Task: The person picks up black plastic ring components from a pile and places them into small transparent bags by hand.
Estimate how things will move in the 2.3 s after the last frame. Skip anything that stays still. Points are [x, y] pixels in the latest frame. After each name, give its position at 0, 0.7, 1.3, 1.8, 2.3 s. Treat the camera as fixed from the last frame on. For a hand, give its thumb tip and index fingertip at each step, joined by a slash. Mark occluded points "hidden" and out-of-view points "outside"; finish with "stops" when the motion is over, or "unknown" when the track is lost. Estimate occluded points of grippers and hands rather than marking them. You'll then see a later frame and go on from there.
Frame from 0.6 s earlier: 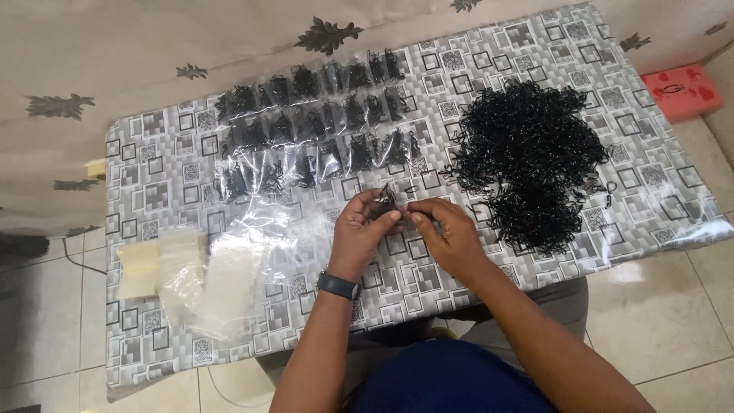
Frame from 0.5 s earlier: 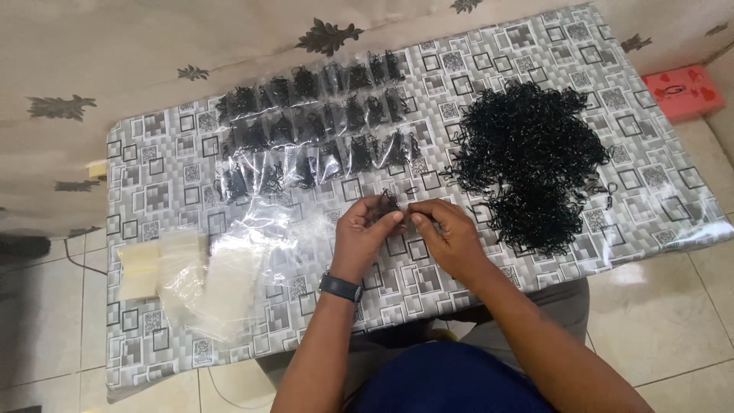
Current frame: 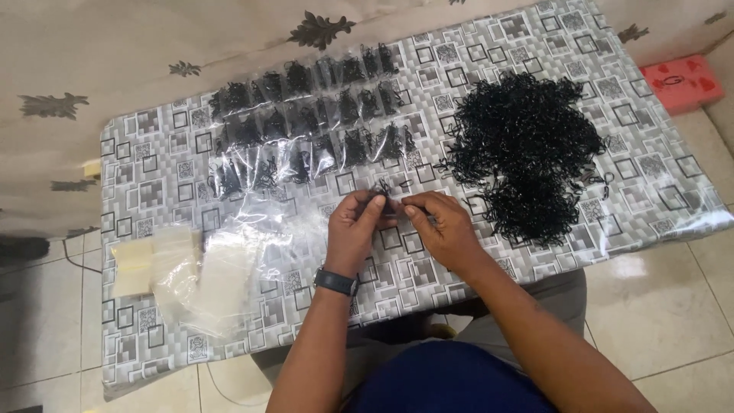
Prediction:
left hand: [380, 198]/[383, 197] [401, 218]/[393, 191] [404, 223]/[400, 200] stops
right hand: [410, 205]/[400, 205] [504, 193]/[501, 196] [412, 188]/[402, 186] [400, 197]/[400, 198] [396, 185]/[381, 183]

